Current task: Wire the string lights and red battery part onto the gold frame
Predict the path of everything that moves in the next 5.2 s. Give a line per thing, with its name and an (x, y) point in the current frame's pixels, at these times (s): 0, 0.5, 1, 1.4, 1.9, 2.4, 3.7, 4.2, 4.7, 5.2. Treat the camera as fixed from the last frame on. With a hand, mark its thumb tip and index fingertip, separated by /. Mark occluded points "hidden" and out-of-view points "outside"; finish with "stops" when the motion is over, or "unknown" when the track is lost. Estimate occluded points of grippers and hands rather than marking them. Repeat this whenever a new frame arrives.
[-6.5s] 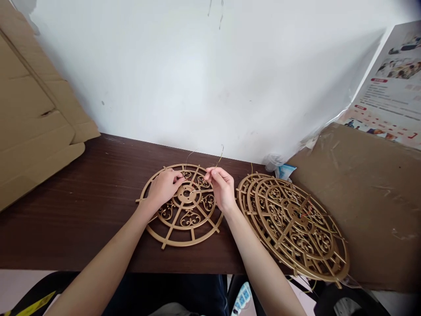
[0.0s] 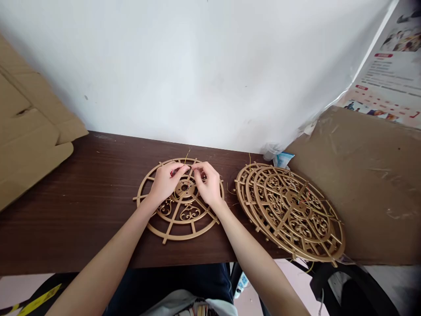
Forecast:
thin gold string-light wire: (185, 161) (183, 159) (193, 165) (194, 165) (195, 164) (195, 166) (206, 164) (215, 161) (211, 162) (208, 164)
red battery part: (172, 174) (171, 174) hidden hidden hidden hidden hidden hidden hidden (181, 179)
left hand: (187, 167)/(189, 169) (184, 166)/(188, 166) (191, 171)/(193, 173) (191, 172)/(194, 171) (191, 172)/(195, 170) (191, 172)/(195, 169) (192, 174)/(198, 167) (195, 179)/(198, 176) (193, 177)/(196, 177) (191, 175)/(193, 175)
right hand: (198, 171)/(191, 170) (185, 180)/(186, 184) (185, 183)/(186, 189) (186, 179)/(187, 184) (185, 180)/(185, 184) (185, 180)/(185, 184) (200, 168)/(198, 168) (214, 161)/(213, 161) (212, 162)/(211, 162) (208, 163)/(206, 164)

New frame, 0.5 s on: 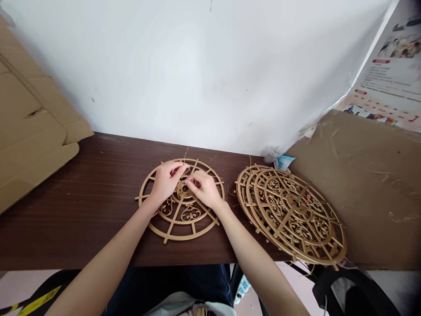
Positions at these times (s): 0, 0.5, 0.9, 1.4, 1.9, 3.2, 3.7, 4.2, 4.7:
thin gold string-light wire: (184, 160) (195, 166) (196, 166) (196, 165) (196, 167) (207, 165) (216, 162) (212, 163) (209, 165)
red battery part: (172, 174) hidden hidden hidden hidden hidden hidden hidden (183, 180)
left hand: (186, 166)/(189, 167) (192, 172)/(194, 173) (192, 172)/(195, 172) (192, 172)/(196, 171) (192, 173)/(196, 170) (193, 174)/(199, 168) (196, 180)/(199, 177) (194, 178)/(197, 177) (192, 176)/(194, 176)
right hand: (186, 181)/(187, 185) (186, 184)/(187, 189) (188, 180)/(188, 185) (187, 180)/(186, 184) (187, 180)/(186, 184) (201, 169)/(199, 169) (215, 162)/(214, 162) (213, 163)/(212, 162) (209, 164)/(207, 164)

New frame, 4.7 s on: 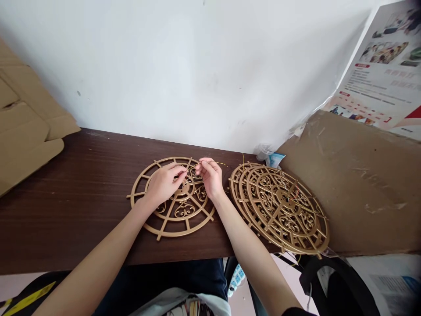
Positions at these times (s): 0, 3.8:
thin gold string-light wire: (203, 162) (185, 172)
right hand: (203, 161)/(201, 162) (185, 306)/(175, 276)

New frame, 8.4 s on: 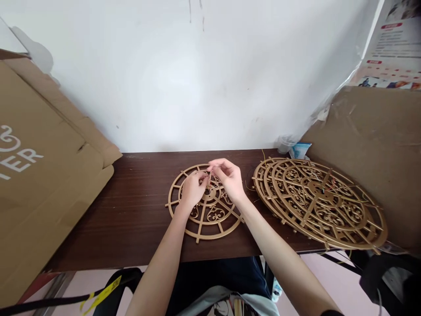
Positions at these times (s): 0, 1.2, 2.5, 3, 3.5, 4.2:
thin gold string-light wire: (210, 175) (203, 179) (212, 186) stops
red battery part: hidden (193, 173) (206, 174) stops
left hand: (207, 178)/(210, 178) (193, 175)/(198, 169) unknown
right hand: (212, 169)/(208, 167) (205, 181)/(203, 179) (204, 177)/(205, 184) (203, 179)/(205, 185) (204, 177)/(205, 184) (202, 179)/(202, 184)

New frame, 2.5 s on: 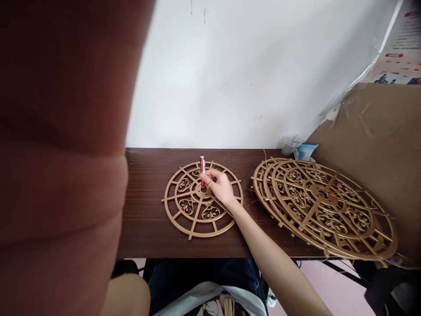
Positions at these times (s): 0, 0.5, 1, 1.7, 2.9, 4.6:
red battery part: (203, 171) (202, 173) (203, 172) (201, 173) (198, 175) (195, 177)
right hand: (200, 175)/(202, 182) (199, 176)/(202, 183) (200, 175)/(202, 182) (198, 177)/(199, 181) (195, 180)/(196, 184) (193, 183)/(195, 187)

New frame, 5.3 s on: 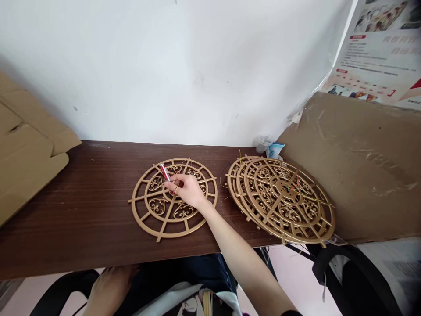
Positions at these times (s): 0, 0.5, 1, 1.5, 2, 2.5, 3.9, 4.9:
thin gold string-light wire: (176, 189) (174, 191) (173, 192) (173, 192) (173, 192) (173, 191) (184, 181) (189, 167)
red battery part: (167, 176) (165, 179) (163, 179) (163, 180) (163, 181) (164, 180) (180, 169) (165, 160)
left hand: (130, 272)/(138, 267) (164, 255)/(169, 250) unknown
right hand: (164, 185)/(166, 187) (162, 187)/(164, 189) (161, 188)/(164, 189) (161, 188)/(164, 190) (161, 188)/(164, 189) (162, 186)/(164, 189) (175, 172)/(177, 178) (185, 156)/(185, 159)

